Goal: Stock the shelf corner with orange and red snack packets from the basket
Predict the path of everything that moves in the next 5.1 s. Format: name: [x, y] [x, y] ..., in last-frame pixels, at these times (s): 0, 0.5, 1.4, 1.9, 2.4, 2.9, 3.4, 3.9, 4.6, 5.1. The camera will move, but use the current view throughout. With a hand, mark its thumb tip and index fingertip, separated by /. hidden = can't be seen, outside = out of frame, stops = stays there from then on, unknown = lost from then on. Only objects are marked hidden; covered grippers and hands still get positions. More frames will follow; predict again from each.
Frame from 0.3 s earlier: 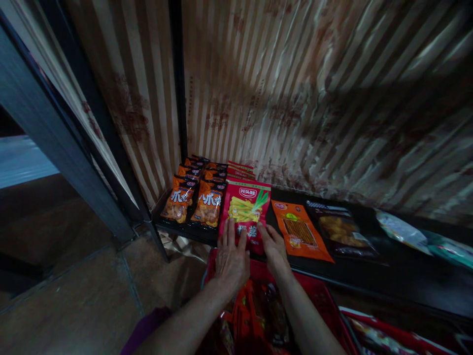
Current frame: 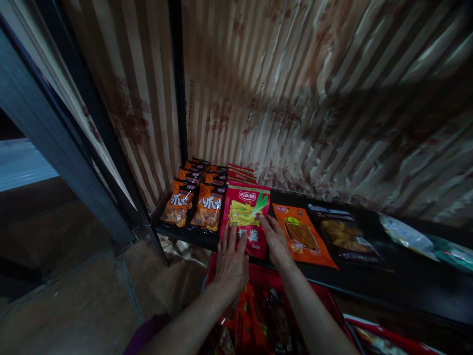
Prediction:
red snack packet with green onion picture: [245, 218] [244, 220] [243, 221] [242, 222] [241, 223] [242, 221] [233, 222] [237, 219] [239, 218] [244, 219]
left hand: [243, 258]/[246, 232] [241, 255]/[246, 229] [243, 257]/[245, 232] [245, 258]/[246, 231] [245, 256]/[246, 232] [247, 258]/[247, 231] [245, 257]/[245, 229] [241, 243]/[242, 232] [243, 238]/[241, 225] [243, 237]/[243, 221]
right hand: [259, 216]/[260, 215] [255, 216]/[256, 217] [239, 203]/[242, 193] [235, 204]/[238, 197] [235, 205]/[238, 198] [234, 204]/[237, 196] [234, 205]/[236, 196] [233, 207]/[237, 198] [235, 207]/[238, 199] [255, 183]/[255, 178]

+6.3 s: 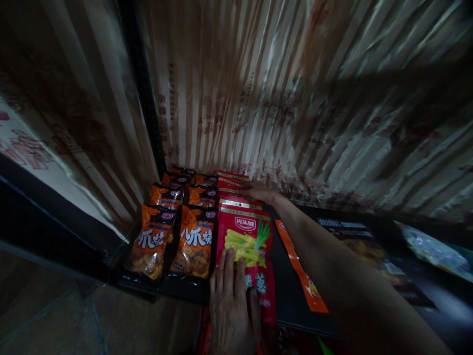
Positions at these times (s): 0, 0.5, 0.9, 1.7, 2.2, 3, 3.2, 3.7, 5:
left hand: [247, 287]/[243, 260] [247, 286]/[243, 260] [247, 284]/[244, 258] [246, 279]/[240, 255] [252, 286]/[240, 255] [244, 281]/[236, 253] [246, 284]/[238, 252] [249, 286]/[239, 254] [232, 279]/[224, 250]
right hand: [240, 193]/[239, 191] [236, 192]/[237, 191] [236, 188]/[239, 188] [239, 186]/[239, 184] [229, 202]/[227, 196] [240, 201]/[240, 189] [240, 219]/[247, 202] [226, 217]/[228, 202] [224, 233]/[221, 219]

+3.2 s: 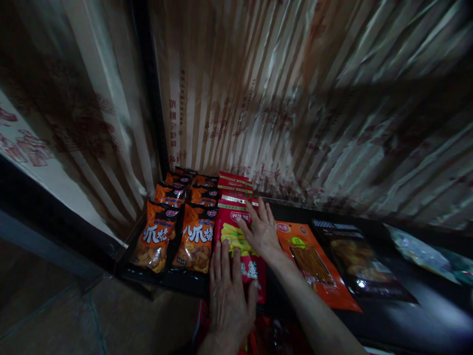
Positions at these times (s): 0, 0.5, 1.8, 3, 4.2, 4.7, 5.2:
left hand: [245, 279]/[238, 249] [248, 281]/[239, 250] [232, 273]/[225, 246] [234, 247]/[227, 226] [233, 216]/[223, 210] [235, 214]/[222, 207] [235, 215]/[221, 205]
right hand: [240, 219]/[247, 202] [226, 216]/[229, 202] [225, 231]/[222, 218] [254, 266]/[263, 245] [254, 251]/[258, 236] [255, 252]/[259, 236] unknown

